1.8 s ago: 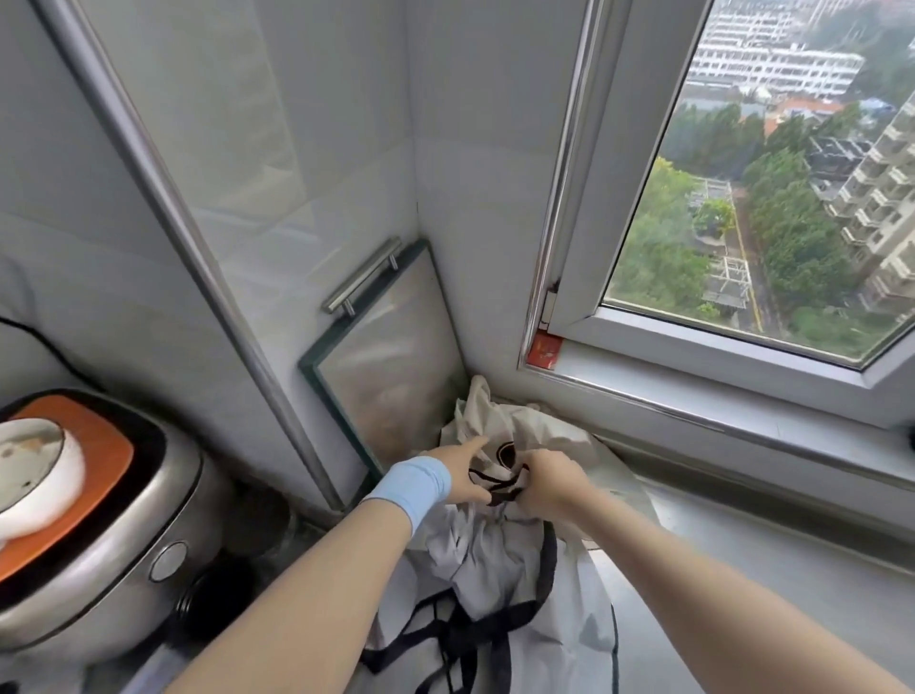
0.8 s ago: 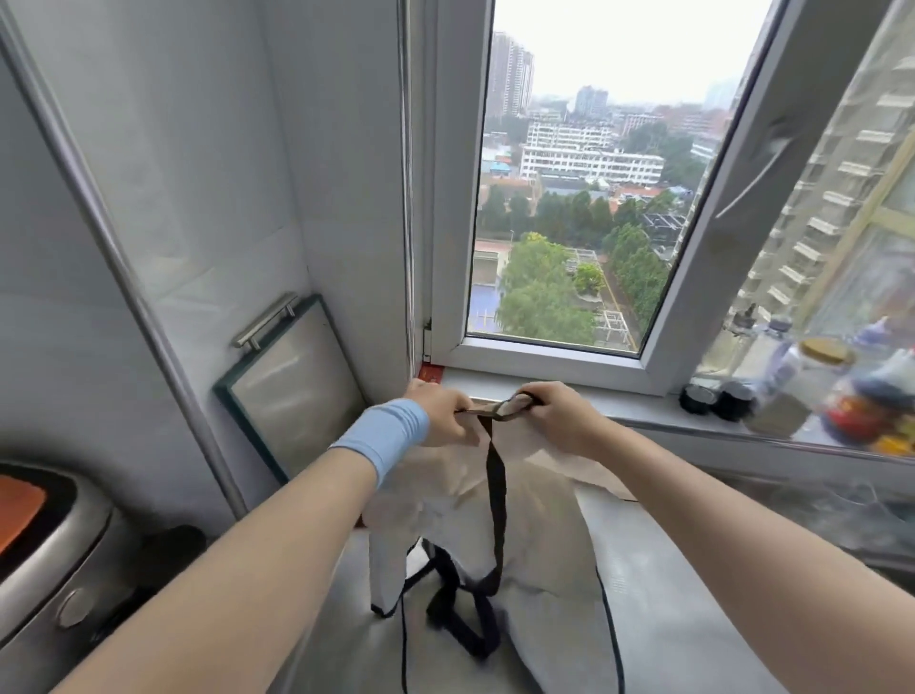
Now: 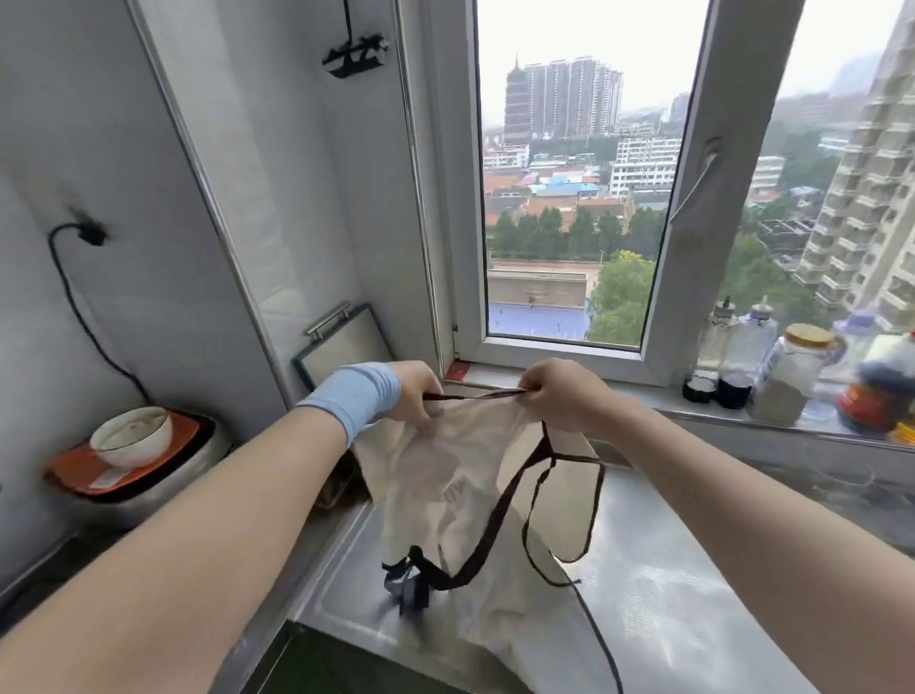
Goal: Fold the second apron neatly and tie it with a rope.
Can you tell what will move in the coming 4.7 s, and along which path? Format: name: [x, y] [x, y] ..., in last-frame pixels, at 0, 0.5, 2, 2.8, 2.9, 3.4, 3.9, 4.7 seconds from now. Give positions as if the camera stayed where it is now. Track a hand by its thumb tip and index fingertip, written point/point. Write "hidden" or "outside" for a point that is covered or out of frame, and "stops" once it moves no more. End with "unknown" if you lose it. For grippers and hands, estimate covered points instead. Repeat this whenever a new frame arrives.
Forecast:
beige apron with black trim and straps: [483, 515] [448, 538] [376, 596] [464, 567] [485, 552] [534, 511] [521, 512] [510, 544]
left hand: [434, 432]/[422, 418] [370, 460]/[361, 448] [324, 411]/[339, 415] [436, 362]/[446, 363] [458, 361]/[456, 366] [523, 405]/[507, 361] [563, 530]/[551, 525] [453, 582]/[475, 576]
right hand: [525, 399]/[525, 407] [464, 409]/[446, 419] [456, 387]/[468, 426] [585, 408]/[605, 431] [603, 402]/[635, 425] [584, 421]/[598, 386] [575, 534]/[571, 542] [604, 599]/[587, 588]

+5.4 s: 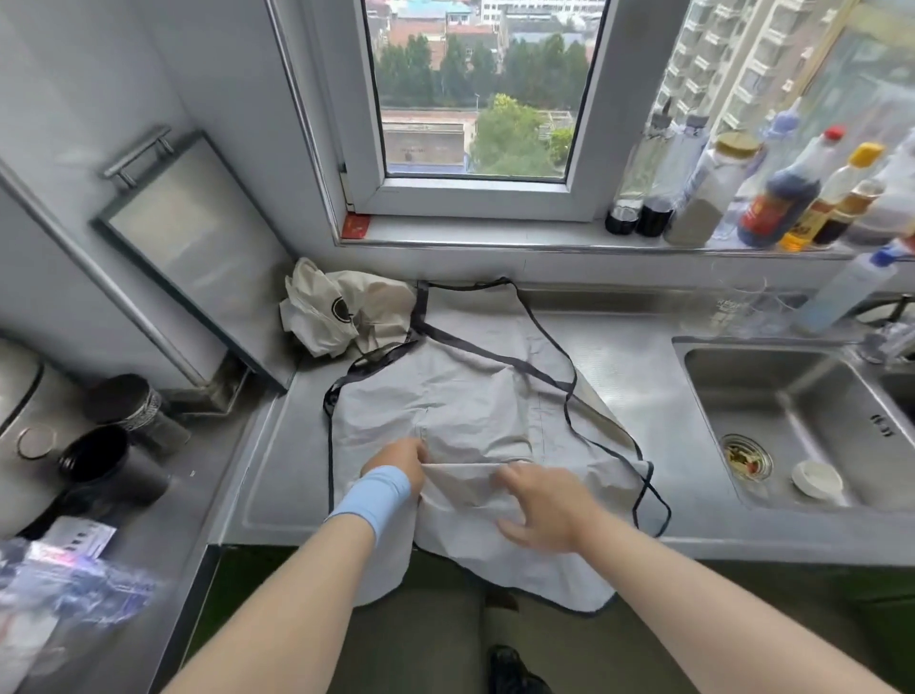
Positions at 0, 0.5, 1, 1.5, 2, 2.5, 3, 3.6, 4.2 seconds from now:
beige apron with black trim and straps: [472, 436] [472, 443] [487, 460] [495, 447] [490, 416] [509, 414] [509, 472] [504, 483] [505, 470]
left hand: [407, 474]/[429, 467] [433, 482]/[427, 474] [449, 477]/[451, 442] [463, 378]/[464, 373] [457, 310]/[459, 295] [451, 314]/[455, 314] [485, 404]/[473, 417] [434, 412]/[428, 375] [403, 351]/[418, 338]
right hand: [498, 519]/[501, 487] [529, 535]/[530, 541] [538, 494]/[529, 455] [533, 359]/[527, 357] [508, 302]/[501, 303] [541, 299]/[527, 295] [568, 392]/[554, 409] [528, 357]/[525, 366] [538, 347]/[534, 356]

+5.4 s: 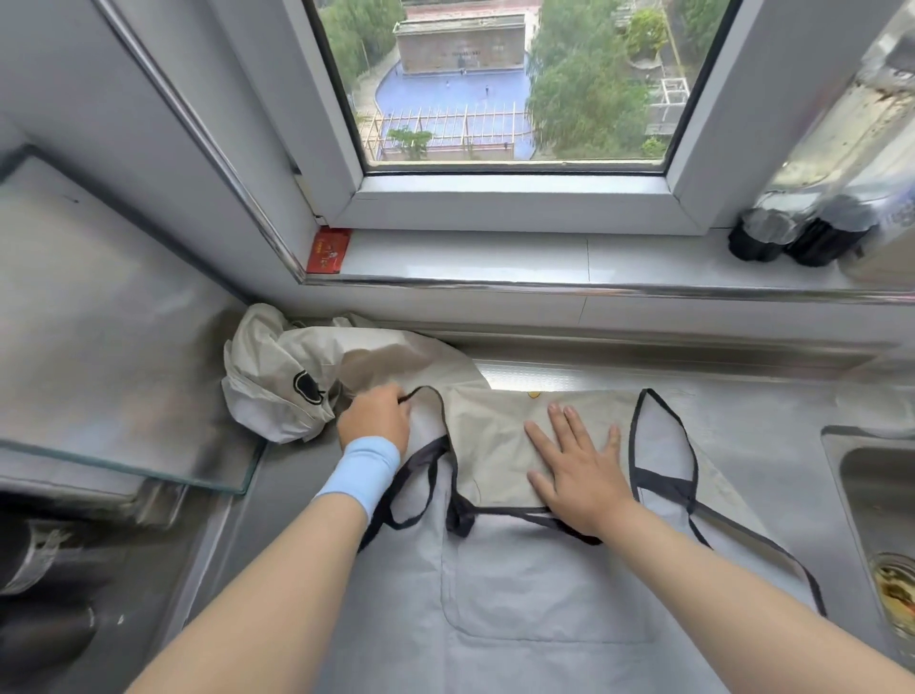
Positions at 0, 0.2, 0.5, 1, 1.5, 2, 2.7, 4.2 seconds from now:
beige apron with black trim and straps: [536, 580] [531, 563] [538, 557] [538, 557] [537, 573] [577, 626] [611, 598] [576, 538]
left hand: [401, 398]/[398, 396] [405, 397]/[409, 371] [423, 548]/[406, 520] [336, 554]/[345, 517] [268, 659]/[275, 670] outside/[378, 658] [496, 655]/[503, 614] [503, 389]/[485, 351]
right hand: [532, 465]/[531, 418] [522, 438]/[522, 393] [512, 458]/[520, 427] [444, 564]/[445, 504] outside/[419, 682] [415, 674]/[412, 662] [602, 642]/[566, 561] [547, 334]/[540, 338]

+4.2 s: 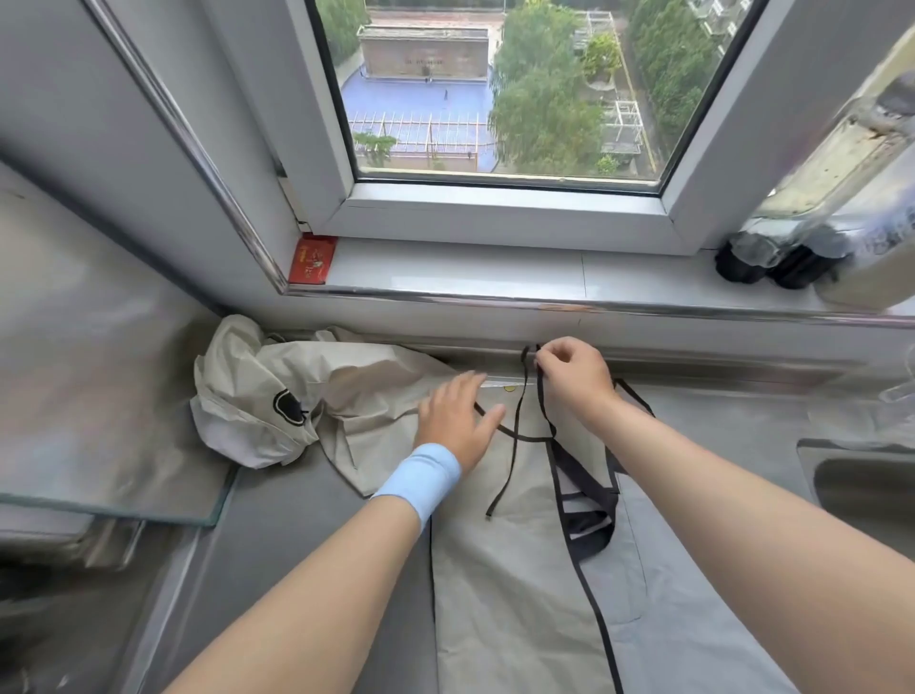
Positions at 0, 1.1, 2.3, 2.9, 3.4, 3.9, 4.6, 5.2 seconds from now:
beige apron with black trim and straps: [572, 558] [590, 558] [609, 635] [609, 635] [609, 635] [613, 650] [544, 679] [513, 646]
left hand: [500, 407]/[479, 368] [484, 510]/[472, 430] [474, 682]/[466, 627] [534, 646]/[505, 557] outside/[553, 593] outside outside/[478, 685] [490, 538]/[495, 510]
right hand: [545, 351]/[537, 355] [497, 501]/[511, 441] [538, 558]/[535, 507] outside/[662, 632] outside/[718, 661] outside outside/[523, 691] [551, 503]/[547, 468]

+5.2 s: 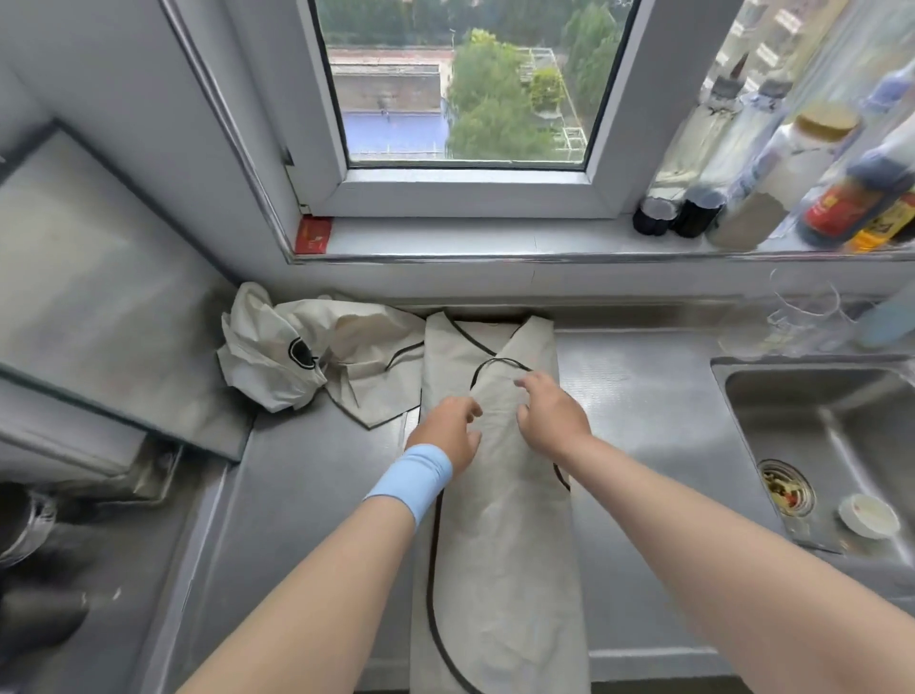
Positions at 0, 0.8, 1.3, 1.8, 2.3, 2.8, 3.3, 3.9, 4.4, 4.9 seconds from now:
beige apron with black trim and straps: [500, 508] [498, 479] [496, 475] [492, 467] [492, 472] [492, 471] [486, 470] [480, 482] [483, 494] [483, 494]
left hand: [476, 430]/[479, 412] [422, 387]/[415, 395] [387, 381]/[380, 373] [502, 372]/[502, 369] [451, 382]/[438, 379] [437, 373]/[450, 360] [407, 363]/[409, 367] [457, 410]/[446, 361] [463, 497]/[455, 452] [484, 598]/[481, 519]
right hand: [522, 403]/[517, 381] [456, 357]/[458, 373] [518, 353]/[498, 349] [517, 356]/[513, 348] [497, 384]/[495, 330] [507, 385]/[502, 324] [495, 367]/[496, 321] [474, 374]/[484, 336] [473, 460]/[478, 420] [498, 551]/[493, 496]

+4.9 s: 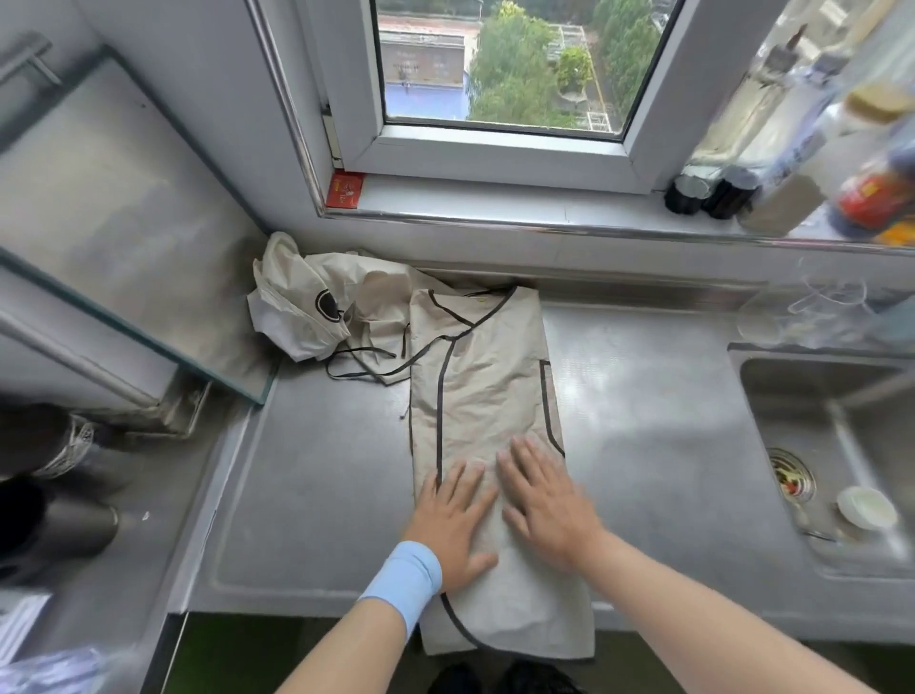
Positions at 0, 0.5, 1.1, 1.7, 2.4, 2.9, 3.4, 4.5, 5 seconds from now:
beige apron with black trim and straps: [493, 465] [481, 453] [513, 515] [517, 483] [515, 485] [515, 485] [518, 487] [530, 518] [505, 472]
left hand: [493, 550]/[494, 478] [510, 618]/[506, 553] [517, 656]/[509, 630] [518, 504]/[524, 464] [496, 487]/[476, 450] [500, 518]/[491, 480] [509, 561]/[500, 516] [480, 544]/[444, 541] [456, 466]/[432, 431]
right hand: [508, 508]/[506, 458] [571, 651]/[527, 580] [622, 605]/[645, 609] [585, 446]/[579, 416] [533, 484]/[534, 425] [538, 486]/[551, 441] [586, 587]/[540, 508] [603, 530]/[610, 534] [560, 429]/[569, 433]

